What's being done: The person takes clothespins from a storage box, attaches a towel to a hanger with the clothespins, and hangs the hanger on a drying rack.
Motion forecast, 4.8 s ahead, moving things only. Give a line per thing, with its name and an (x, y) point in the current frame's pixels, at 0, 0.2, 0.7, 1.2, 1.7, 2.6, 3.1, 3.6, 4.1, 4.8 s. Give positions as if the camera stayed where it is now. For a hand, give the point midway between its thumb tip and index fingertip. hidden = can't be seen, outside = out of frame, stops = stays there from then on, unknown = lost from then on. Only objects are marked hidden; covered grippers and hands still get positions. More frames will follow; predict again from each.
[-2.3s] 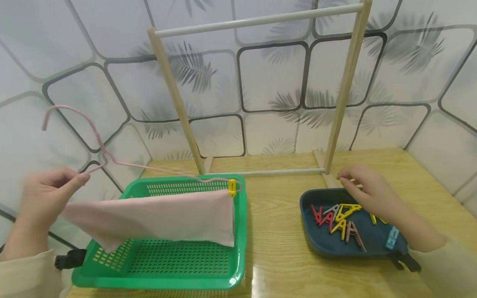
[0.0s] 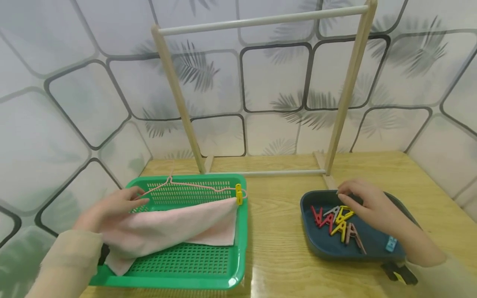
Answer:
pink towel: (171, 229) (173, 228) (180, 225) stops
left hand: (149, 198) (149, 199) (152, 196) (170, 203) (183, 205) (184, 210) (184, 211) (183, 211) (179, 210) (144, 190)
right hand: (337, 196) (335, 199) (333, 202) (334, 204) (335, 210) (339, 228) (335, 232) (332, 234) (330, 222) (336, 221)

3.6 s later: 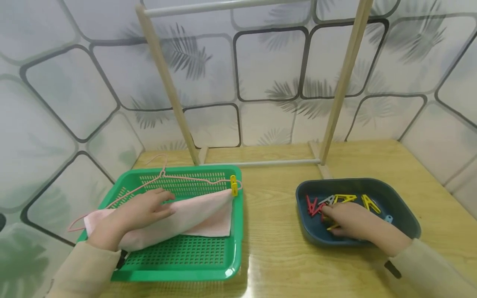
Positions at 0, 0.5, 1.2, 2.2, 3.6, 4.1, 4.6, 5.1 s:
pink wire hanger: (163, 175) (163, 175) (163, 175) (161, 174) (139, 65) (239, 60) (287, 52) (301, 70)
pink towel: (176, 219) (176, 219) (176, 219) (160, 222) (192, 151) (261, 154) (307, 150) (308, 166)
yellow clothespin: (234, 185) (234, 185) (234, 185) (236, 186) (265, 75) (350, 82) (410, 78) (424, 102)
yellow clothespin: (332, 226) (331, 216) (334, 211) (332, 211) (327, 210) (332, 205) (321, 182) (341, 119)
left hand: (176, 205) (172, 205) (135, 185) (111, 201) (98, 145) (179, 126) (218, 123) (226, 130)
right hand: (327, 225) (325, 212) (331, 211) (329, 212) (326, 211) (330, 205) (323, 180) (348, 119)

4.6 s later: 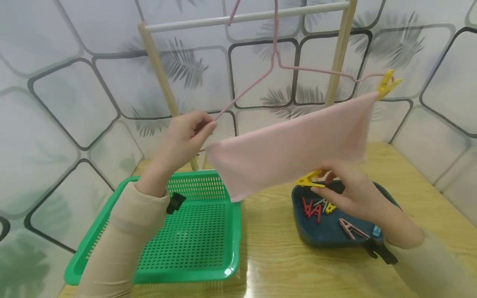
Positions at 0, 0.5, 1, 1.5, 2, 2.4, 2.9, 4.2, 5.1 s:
pink wire hanger: (277, 63) (289, 78) (291, 88) (298, 83) (297, 76) (298, 57) (312, 59) (322, 76) (314, 72)
pink towel: (294, 149) (296, 163) (298, 175) (298, 172) (296, 167) (299, 163) (319, 154) (319, 155) (315, 152)
yellow clothespin: (387, 84) (401, 105) (405, 127) (411, 126) (410, 116) (432, 90) (435, 94) (413, 110) (410, 102)
yellow clothespin: (311, 180) (325, 122) (316, 116) (320, 112) (318, 117) (287, 127) (240, 144) (233, 145) (230, 147)
left hand: (215, 128) (222, 134) (222, 140) (210, 139) (203, 135) (204, 130) (213, 130) (226, 132) (225, 133)
right hand: (314, 178) (332, 122) (320, 114) (326, 110) (324, 114) (293, 127) (244, 145) (235, 143) (232, 143)

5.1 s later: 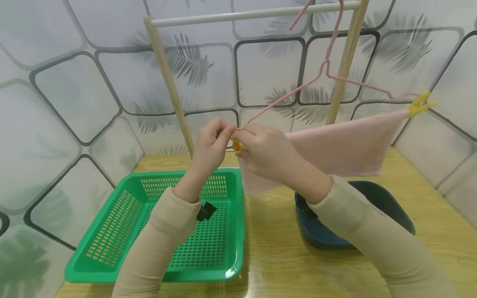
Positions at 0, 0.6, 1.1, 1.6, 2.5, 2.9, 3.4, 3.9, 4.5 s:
pink wire hanger: (325, 72) (320, 67) (320, 69) (334, 75) (318, 87) (306, 85) (294, 83) (283, 86) (291, 95)
pink towel: (324, 153) (329, 156) (326, 157) (329, 160) (302, 174) (295, 171) (291, 170) (284, 172) (288, 177)
yellow clothespin: (420, 104) (434, 102) (427, 107) (431, 112) (418, 129) (414, 129) (409, 129) (398, 130) (386, 148)
yellow clothespin: (237, 146) (230, 142) (230, 143) (240, 146) (215, 150) (205, 149) (197, 148) (190, 151) (196, 157)
left hand: (233, 131) (225, 130) (225, 132) (236, 134) (219, 136) (206, 135) (199, 133) (192, 135) (200, 142)
right hand: (239, 143) (261, 140) (254, 145) (243, 152) (324, 132) (433, 117) (411, 124) (409, 120) (372, 125)

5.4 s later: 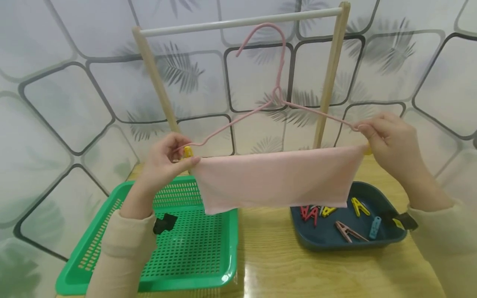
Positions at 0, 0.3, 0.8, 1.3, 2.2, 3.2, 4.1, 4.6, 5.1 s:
pink wire hanger: (278, 99) (277, 100) (278, 101) (265, 105) (283, 110) (294, 103) (293, 104) (284, 100) (266, 80)
pink towel: (278, 180) (279, 180) (280, 181) (271, 184) (277, 183) (283, 181) (281, 181) (280, 181) (273, 165)
yellow clothespin: (188, 152) (190, 156) (190, 156) (180, 164) (190, 155) (195, 153) (194, 153) (192, 153) (185, 143)
left hand: (195, 153) (194, 150) (194, 152) (184, 152) (195, 156) (198, 159) (190, 155) (186, 149) (177, 138)
right hand: (358, 127) (359, 127) (360, 128) (364, 127) (340, 137) (351, 131) (350, 131) (344, 128) (331, 101)

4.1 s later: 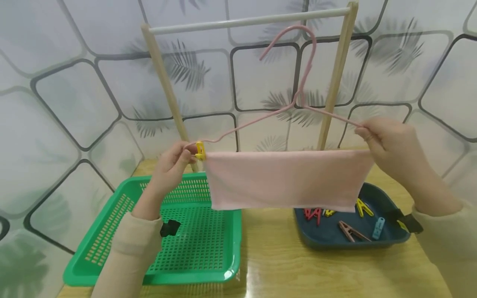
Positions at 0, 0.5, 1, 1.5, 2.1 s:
pink wire hanger: (300, 103) (291, 99) (273, 79) (265, 46) (265, 49)
pink towel: (286, 180) (285, 179) (279, 163) (269, 137) (276, 129)
yellow clothespin: (200, 151) (199, 151) (192, 141) (190, 101) (206, 97)
left hand: (196, 152) (192, 146) (184, 136) (181, 143) (189, 150)
right hand: (357, 131) (351, 128) (338, 101) (318, 75) (315, 72)

